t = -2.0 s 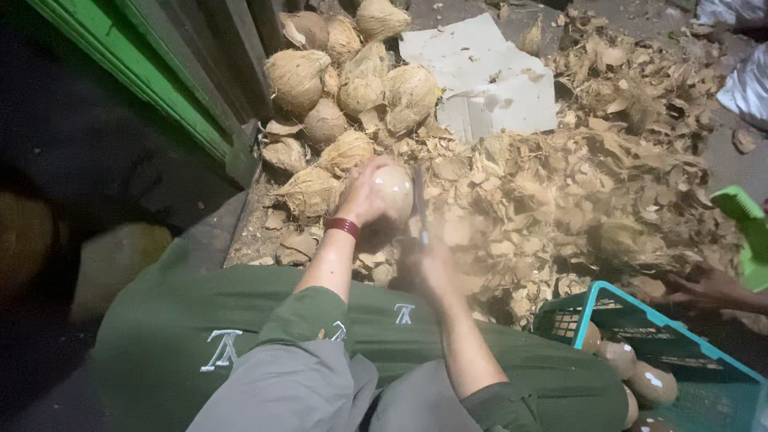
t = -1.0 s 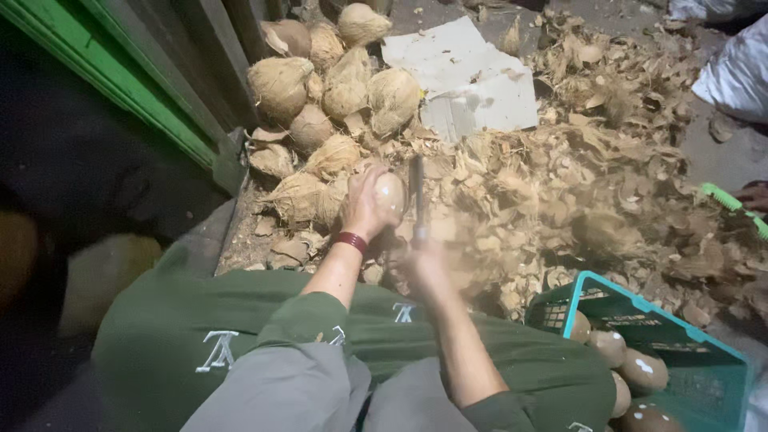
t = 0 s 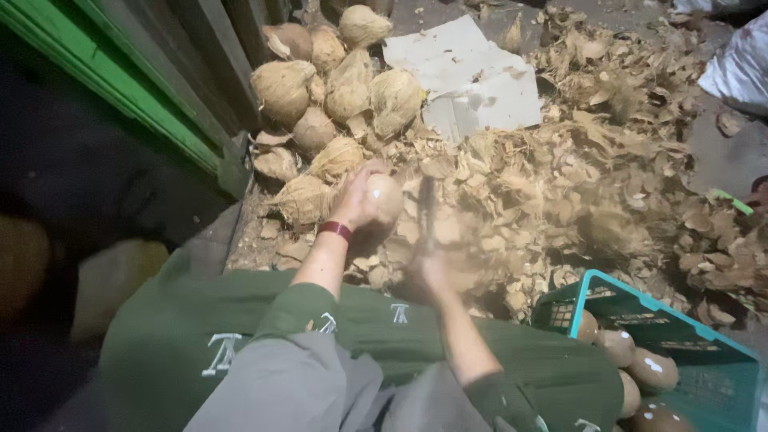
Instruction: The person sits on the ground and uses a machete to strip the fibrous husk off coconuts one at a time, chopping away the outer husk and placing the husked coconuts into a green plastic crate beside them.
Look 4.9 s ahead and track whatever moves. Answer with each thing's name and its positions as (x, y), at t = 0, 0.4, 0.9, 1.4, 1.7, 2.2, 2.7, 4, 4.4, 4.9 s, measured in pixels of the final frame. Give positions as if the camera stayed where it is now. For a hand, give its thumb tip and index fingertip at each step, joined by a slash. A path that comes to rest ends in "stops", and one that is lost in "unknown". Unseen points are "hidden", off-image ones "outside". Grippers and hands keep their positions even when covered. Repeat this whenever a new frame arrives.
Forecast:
machete: (428, 216) (420, 217) (406, 215) (401, 213) (408, 201) (419, 216) (420, 201) (431, 189) stops
smooth peeled coconut: (379, 200) (383, 199) (377, 204) (372, 201) (376, 199) (373, 206) (368, 193) (679, 366) stops
large fibrous coconut: (282, 90) (282, 90) (282, 90) (282, 90) (282, 90) (282, 90) (282, 90) (282, 90) (282, 90) (295, 102)
left hand: (390, 213)/(384, 171) (393, 217)/(373, 170) (389, 198)/(366, 169) (380, 202)/(359, 170) (386, 208)/(361, 171) (391, 227)/(357, 175) (340, 187)/(354, 179) (383, 258)/(363, 195) (377, 279)/(362, 222) (387, 271)/(371, 227)
right hand: (405, 252)/(410, 245) (403, 255)/(402, 249) (398, 253)/(396, 250) (398, 248)/(398, 242) (398, 252)/(397, 239) (407, 252)/(406, 242) (423, 246)/(424, 243) (433, 172)/(435, 153) (301, 117)/(305, 94) (275, 131)/(276, 102)

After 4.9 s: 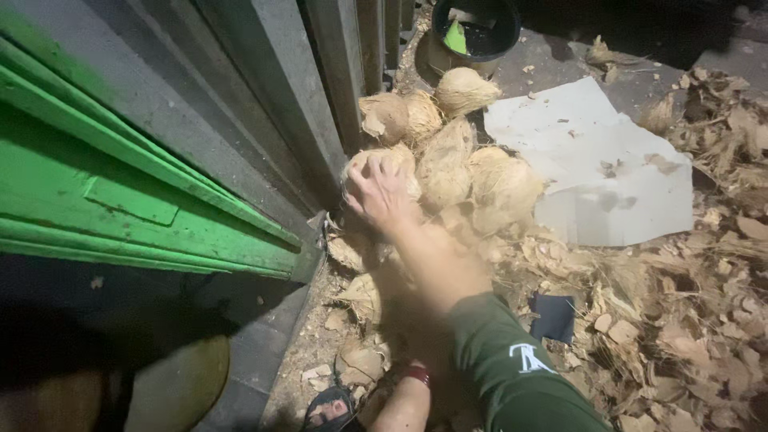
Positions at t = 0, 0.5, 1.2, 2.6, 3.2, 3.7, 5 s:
machete: (551, 322) (551, 322) (551, 322) (597, 325) (640, 339) (551, 334) (553, 363)
large fibrous coconut: (380, 180) (375, 225) (381, 282) (414, 322) (499, 326) (473, 320) (487, 316)
left hand: (455, 365)/(440, 306) (462, 334)/(439, 295) (347, 278)/(373, 261) (358, 287)/(382, 258) (516, 296)/(472, 252) (490, 309)/(440, 245) (485, 324)/(460, 244)
right hand: (349, 195)/(354, 164) (334, 224)/(341, 197) (375, 278)/(385, 239) (587, 339)/(580, 330) (571, 347)/(571, 343) (503, 357)/(512, 354) (501, 361)/(509, 355)

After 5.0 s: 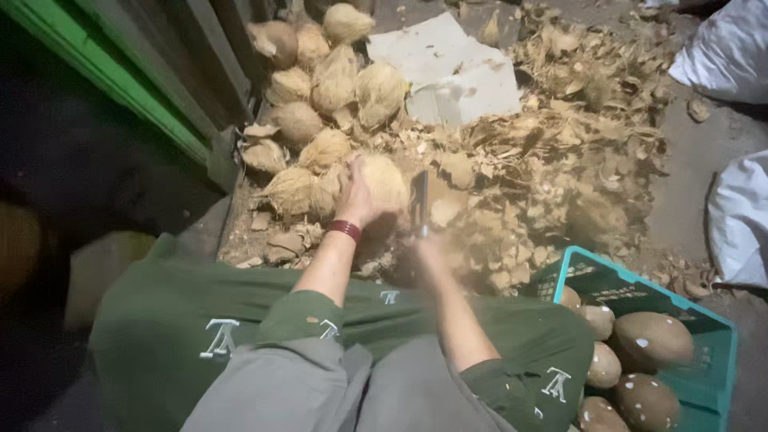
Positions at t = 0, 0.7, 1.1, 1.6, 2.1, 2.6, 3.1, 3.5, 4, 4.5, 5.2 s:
machete: (421, 204) (410, 199) (434, 197) (400, 192) (411, 207) (456, 129) (419, 195) (403, 208) (455, 129) (438, 148) (401, 200)
large fibrous coconut: (377, 187) (370, 195) (387, 192) (362, 195) (375, 193) (376, 191) (375, 190) (370, 197) (390, 192) (380, 194) (360, 201)
left hand: (390, 214)/(362, 155) (389, 214)/(375, 168) (392, 216)/(390, 164) (382, 199)/(356, 157) (386, 217)/(378, 159) (386, 203)/(371, 160) (390, 203)/(371, 154) (388, 221)/(372, 167) (388, 210)/(379, 161) (391, 218)/(376, 158) (373, 205)/(343, 167)
right hand: (400, 232)/(406, 228) (405, 247)/(405, 234) (415, 237)/(420, 227) (397, 239)/(395, 225) (397, 248)/(395, 241) (430, 215)/(435, 194) (405, 236)/(408, 226) (390, 245)/(399, 237) (428, 218)/(433, 202) (418, 228)/(429, 219) (403, 239)/(400, 225)

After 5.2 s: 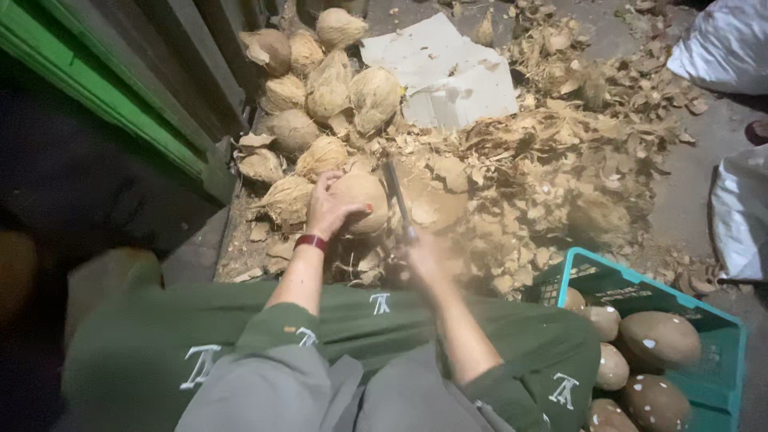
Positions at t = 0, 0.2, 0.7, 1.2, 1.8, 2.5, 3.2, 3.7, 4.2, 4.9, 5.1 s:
machete: (398, 202) (429, 135) (388, 209) (401, 207) (415, 219) (444, 169) (405, 214) (451, 203) (410, 184) (405, 188) (444, 181)
large fibrous coconut: (358, 204) (369, 196) (353, 210) (371, 199) (373, 198) (389, 197) (378, 207) (365, 200) (375, 198) stops
left hand: (370, 207)/(339, 170) (381, 218)/(356, 161) (370, 208)/(338, 174) (393, 224)/(378, 169) (385, 228)/(370, 171) (395, 220)/(381, 167) (382, 221)/(369, 172) (385, 220)/(349, 166) (380, 217)/(369, 161) (386, 215)/(373, 164) (390, 219)/(375, 163)
right hand: (402, 240)/(398, 226) (413, 223)/(417, 213) (391, 250)/(389, 231) (392, 244)/(406, 237) (397, 236)/(391, 242) (421, 242)/(425, 238) (411, 243)/(420, 237) (434, 237)/(429, 233) (406, 244)/(408, 232) (402, 247)/(405, 229) (417, 251)/(418, 243)

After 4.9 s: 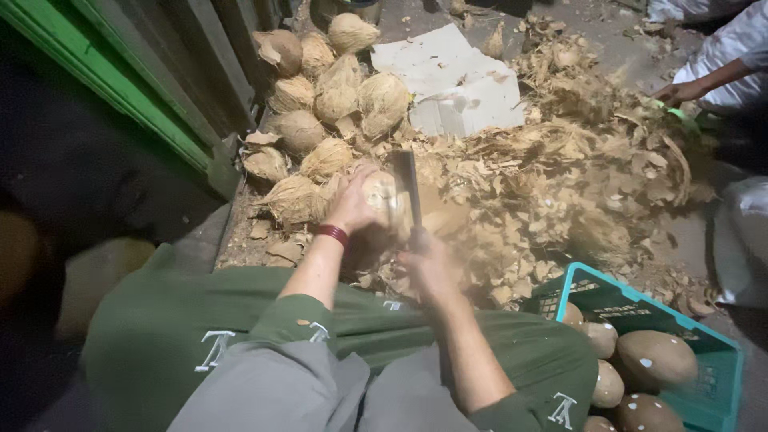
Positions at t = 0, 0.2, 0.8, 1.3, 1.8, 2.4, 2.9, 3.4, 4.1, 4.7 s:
machete: (409, 194) (448, 190) (444, 163) (451, 166) (456, 158) (429, 205) (420, 212) (394, 207) (389, 207) (425, 215)
right hand: (402, 253)/(406, 235) (417, 258)/(419, 250) (421, 253)/(422, 239) (419, 255)/(423, 260) (422, 257)/(422, 251) (403, 248)/(409, 227) (397, 262)/(399, 250) (392, 265)/(388, 252) (392, 259)/(388, 246) (415, 246)/(412, 240)

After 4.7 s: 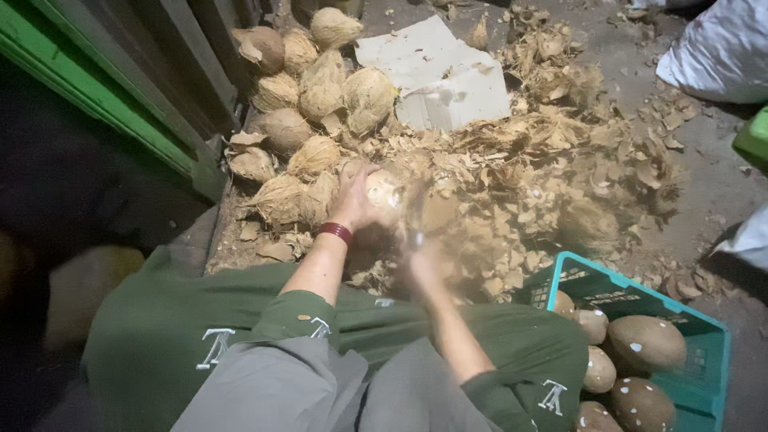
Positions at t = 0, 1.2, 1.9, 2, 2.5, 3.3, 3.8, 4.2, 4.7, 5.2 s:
machete: (414, 210) (397, 209) (402, 198) (403, 185) (404, 217) (425, 173) (407, 213) (404, 214) (405, 213) (393, 209)
large fibrous coconut: (379, 197) (378, 197) (375, 196) (384, 196) (366, 201) (363, 200) (371, 192) (367, 190) (369, 201) (365, 199)
left hand: (391, 222)/(377, 169) (395, 225)/(379, 171) (383, 210)/(379, 166) (372, 198)/(379, 165) (378, 225)/(358, 170) (375, 222)/(359, 169) (366, 203)/(348, 165) (385, 203)/(343, 161) (376, 221)/(364, 168) (385, 216)/(364, 169)
right hand: (406, 241)/(402, 235) (390, 257)/(392, 244) (395, 261)/(399, 239) (400, 252)/(401, 246) (399, 249)/(398, 238) (401, 244)/(405, 238) (389, 263)/(391, 246) (395, 264)/(397, 248) (394, 268)/(396, 256) (394, 263)/(396, 231)

